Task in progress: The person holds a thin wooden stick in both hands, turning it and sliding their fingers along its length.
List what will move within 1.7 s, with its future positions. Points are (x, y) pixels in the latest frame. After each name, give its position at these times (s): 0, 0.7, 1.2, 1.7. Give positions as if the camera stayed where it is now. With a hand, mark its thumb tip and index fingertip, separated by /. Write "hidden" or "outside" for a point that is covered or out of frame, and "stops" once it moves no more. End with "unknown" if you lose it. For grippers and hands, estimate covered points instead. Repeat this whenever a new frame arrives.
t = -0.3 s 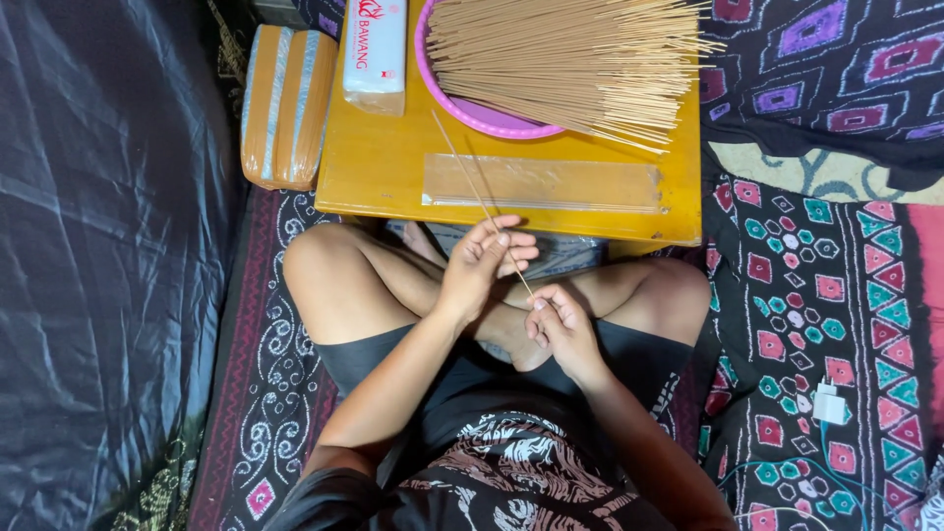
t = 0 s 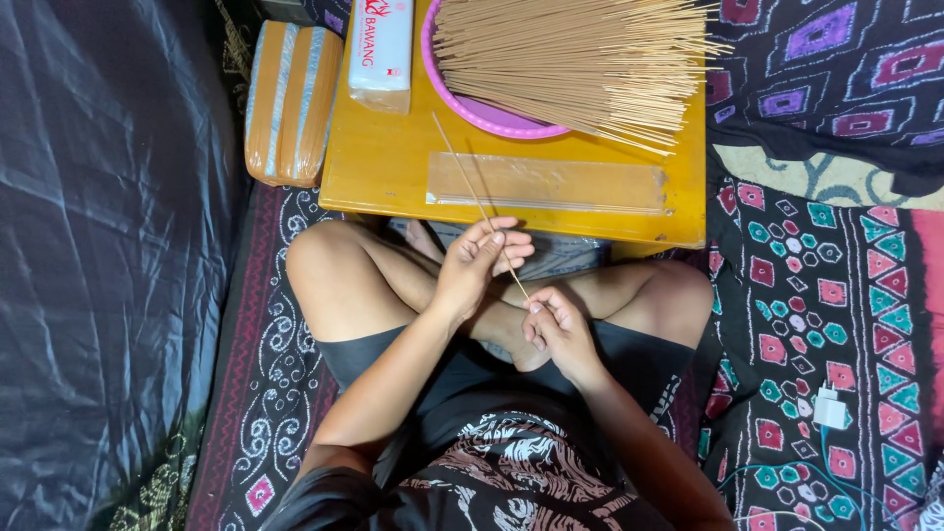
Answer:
thin wooden stick: (481, 209) (482, 246) (510, 206) (633, 249)
left hand: (499, 234)/(512, 219) (450, 196)/(466, 182) (528, 259)/(546, 237) (552, 294)/(555, 311)
right hand: (535, 305)/(525, 304) (546, 326)/(536, 324) (535, 313)/(523, 310) (563, 299)/(557, 268)

